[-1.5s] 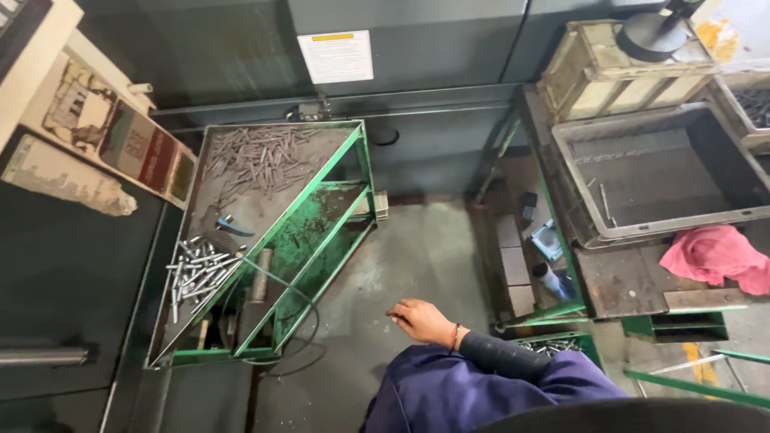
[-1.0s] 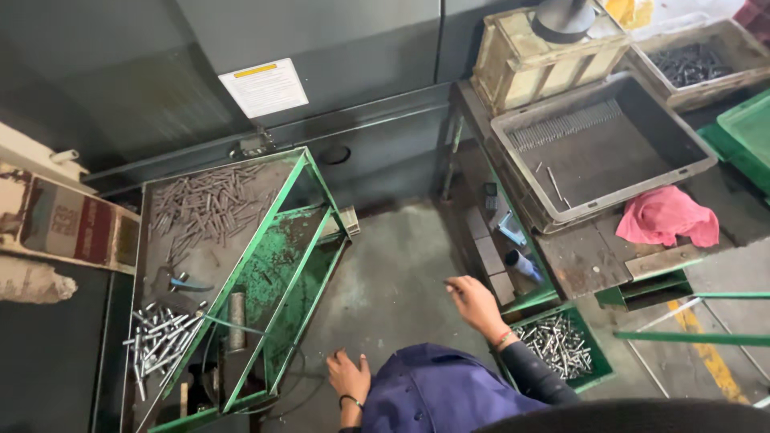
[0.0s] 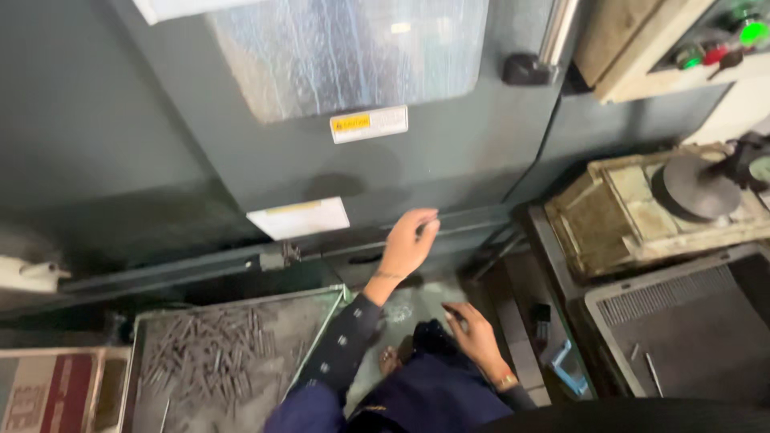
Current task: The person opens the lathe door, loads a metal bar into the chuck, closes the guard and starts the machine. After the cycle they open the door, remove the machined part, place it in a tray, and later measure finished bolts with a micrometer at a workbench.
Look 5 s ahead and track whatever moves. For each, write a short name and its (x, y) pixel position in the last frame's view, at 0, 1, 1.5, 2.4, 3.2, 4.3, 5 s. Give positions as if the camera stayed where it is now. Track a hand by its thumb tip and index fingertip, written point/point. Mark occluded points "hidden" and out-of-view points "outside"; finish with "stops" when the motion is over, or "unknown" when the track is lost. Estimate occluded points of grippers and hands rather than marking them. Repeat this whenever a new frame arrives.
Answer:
sliding lathe door with window: (355, 90) (244, 104) (155, 116) (62, 155) (69, 148) hidden (328, 85)
short dark metal bar: (451, 310) (479, 203) (417, 52) (367, 1) (361, 3) hidden hidden
short machined metal pin: hidden hidden hidden hidden hidden (568, 118) (623, 166)
left hand: (436, 221)/(433, 209) (463, 54)/(446, 85) (230, 112)/(225, 122) (102, 160)/(96, 165) (105, 161)/(102, 166) unknown
right hand: (446, 314)/(445, 303) (476, 209)/(475, 197) (416, 42)/(411, 41) (370, 2)/outside (367, 22)/outside (590, 117)/(598, 95) (620, 171)/(640, 156)

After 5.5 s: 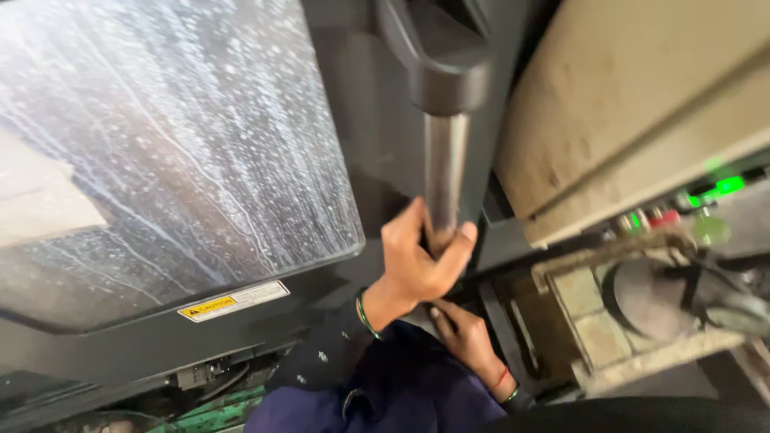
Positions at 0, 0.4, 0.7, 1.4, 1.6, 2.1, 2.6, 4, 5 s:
sliding lathe door with window: (229, 180) (235, 215) (206, 232) hidden hidden hidden hidden hidden hidden
short machined metal pin: (433, 309) (390, 413) outside outside outside outside outside hidden hidden
left hand: (469, 224)/(438, 230) (512, 231)/(481, 222) (343, 344)/(311, 334) outside outside outside outside outside outside
right hand: (437, 315)/(436, 302) (417, 327)/(414, 318) (348, 362)/(337, 355) outside outside outside outside outside outside

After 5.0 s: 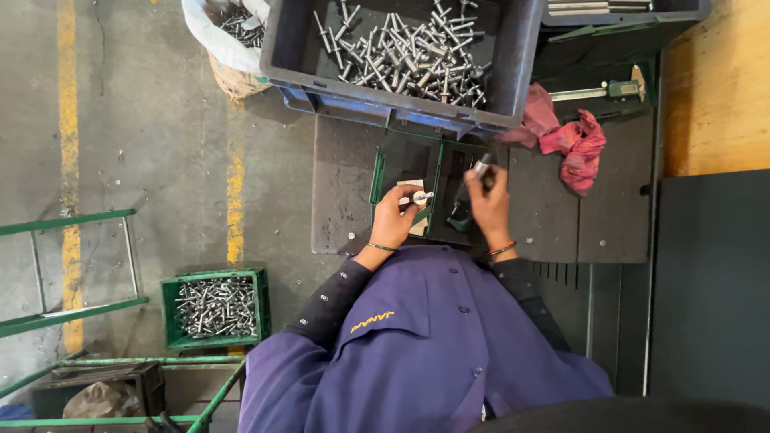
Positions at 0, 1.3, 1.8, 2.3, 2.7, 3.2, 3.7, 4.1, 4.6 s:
shiny finished bolt: (416, 198) (459, 216) (460, 219) (460, 218) (460, 217) (460, 221) stops
digital micrometer: (472, 190) (482, 180) (486, 184) (486, 182) (485, 181) (488, 185) (487, 192) stops
left hand: (420, 202)/(419, 190) (440, 217)/(458, 205) stops
right hand: (468, 173)/(484, 166) (498, 160)/(495, 151) (505, 165)/(497, 153) (503, 160)/(498, 152) (500, 160)/(495, 155) (505, 165)/(496, 159) (507, 172)/(499, 164) stops

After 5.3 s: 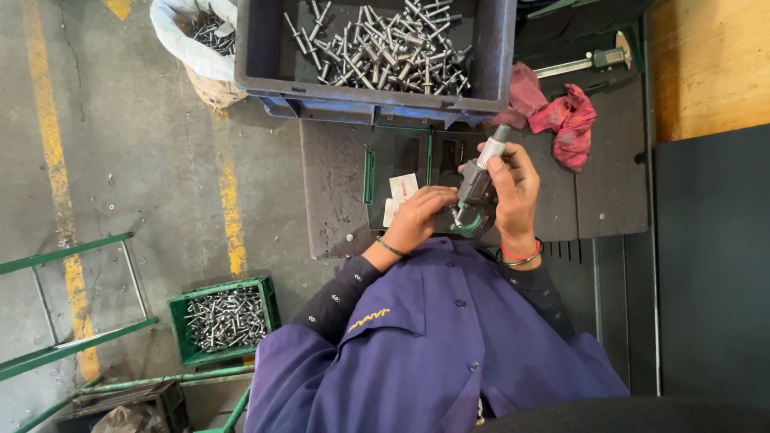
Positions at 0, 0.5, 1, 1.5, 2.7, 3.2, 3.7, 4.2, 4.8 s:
right hand: (494, 160)/(486, 148) (495, 157)/(485, 144) (494, 160)/(484, 147) (496, 159)/(482, 153) (494, 158)/(489, 155) (496, 158)/(489, 158) (509, 158)/(489, 153) (495, 156)/(490, 153) (501, 155)/(487, 152)

